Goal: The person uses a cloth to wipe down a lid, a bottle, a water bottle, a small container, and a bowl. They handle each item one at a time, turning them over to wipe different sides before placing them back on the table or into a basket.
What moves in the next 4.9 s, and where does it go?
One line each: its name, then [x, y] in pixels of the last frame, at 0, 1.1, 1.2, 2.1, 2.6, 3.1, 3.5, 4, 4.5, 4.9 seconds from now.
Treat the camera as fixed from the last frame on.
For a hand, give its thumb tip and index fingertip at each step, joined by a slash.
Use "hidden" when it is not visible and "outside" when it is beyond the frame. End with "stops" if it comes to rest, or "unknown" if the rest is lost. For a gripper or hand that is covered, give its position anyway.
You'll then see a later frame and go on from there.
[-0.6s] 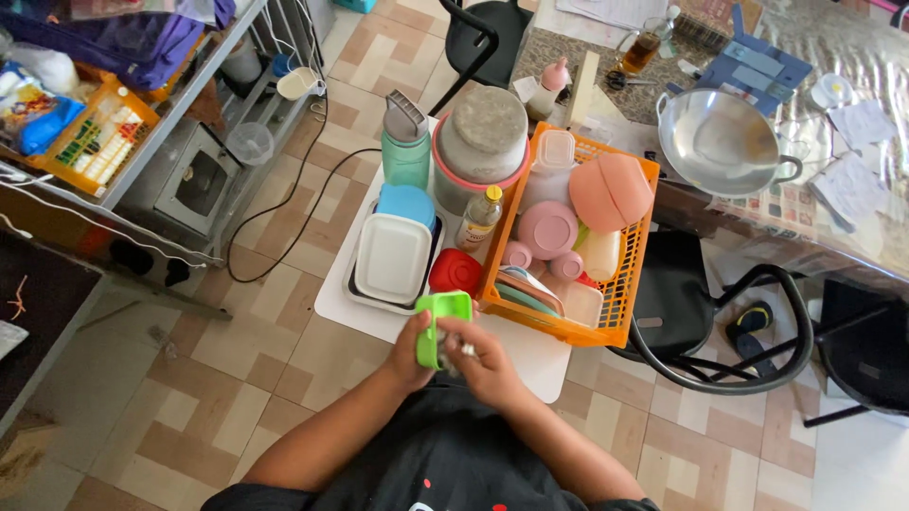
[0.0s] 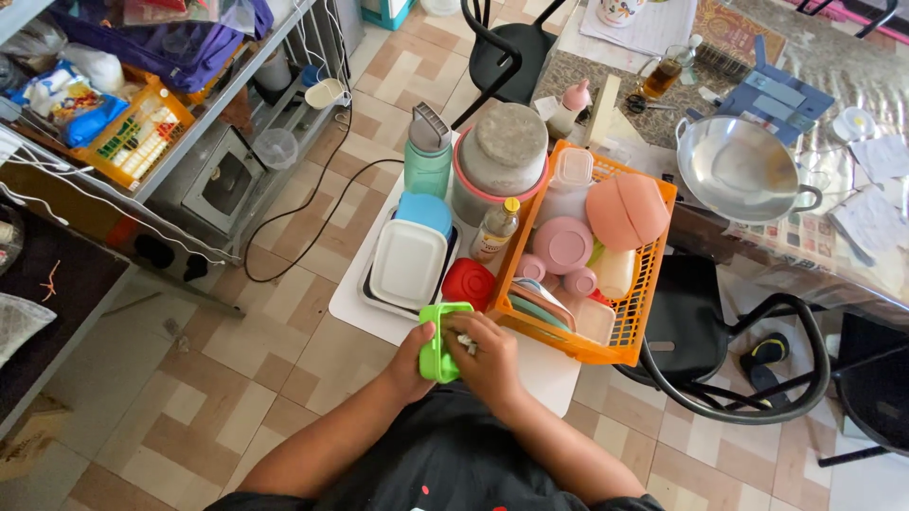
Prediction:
small green square container: [442, 338] [445, 339] [445, 341] [452, 332] [445, 316] stops
grey-white wiping cloth: [464, 342] [479, 374] [479, 373] [472, 365] [478, 368] [515, 364] [551, 331] [574, 296] [594, 265] [616, 279]
pink mouse-eared bowl: [562, 247] [562, 247] [562, 247] [562, 247] [562, 247] [562, 247] [562, 247] [559, 239] [569, 232] [589, 234]
left hand: [427, 323]/[462, 314] [421, 309]/[451, 318] [420, 312]/[447, 325] [446, 326]/[449, 339] [441, 335]/[443, 344] [486, 326]/[492, 326] [503, 323]/[500, 299] [561, 261]/[542, 228] [559, 248]/[538, 231] [573, 255]/[560, 225]
right hand: [449, 335]/[449, 321] [475, 370]/[483, 327] [477, 368]/[476, 338] [482, 341]/[479, 338] [488, 347]/[481, 354] [546, 336]/[519, 343] [544, 321]/[548, 317] [570, 268]/[589, 252] [587, 260]/[588, 246] [603, 268]/[615, 245]

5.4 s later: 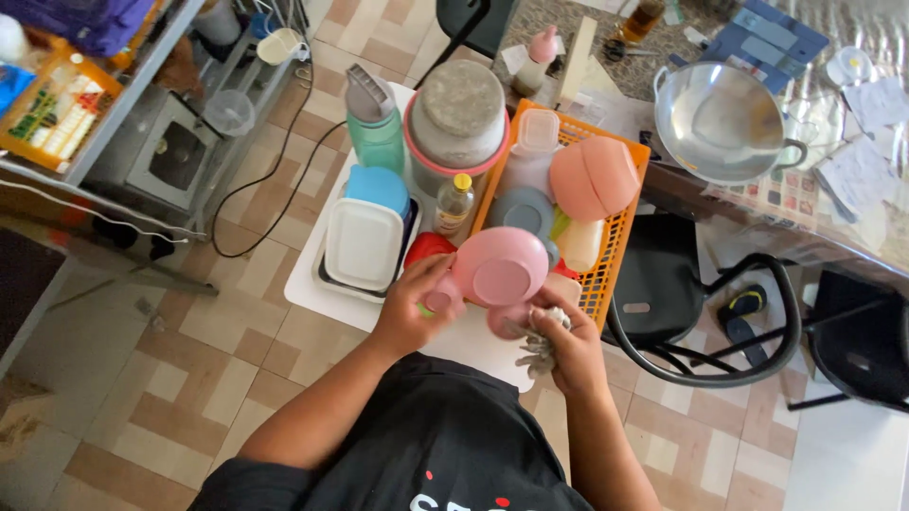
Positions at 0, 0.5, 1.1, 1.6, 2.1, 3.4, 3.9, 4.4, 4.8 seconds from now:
grey-white wiping cloth: [543, 342] [496, 343] [457, 310] [409, 336] [397, 316] [432, 343] [466, 356] [537, 390] [543, 368]
pink mouse-eared bowl: [498, 271] [445, 286] [412, 328] [367, 346] [365, 347] [423, 338] [450, 361] [474, 371] [499, 380]
left hand: [458, 307]/[453, 253] [407, 329]/[394, 285] [406, 373]/[384, 318] [319, 276]/[383, 254] [347, 270]/[415, 288] [400, 262]/[454, 265] [454, 279]/[509, 292] [475, 270]/[532, 293] [509, 303]/[547, 326]
right hand: [538, 314]/[533, 290] [498, 304]/[487, 284] [475, 322]/[478, 278] [430, 354]/[418, 316] [398, 348]/[383, 330] [432, 379]/[402, 366] [472, 372]/[460, 355] [560, 400]/[555, 391] [539, 402]/[556, 367]

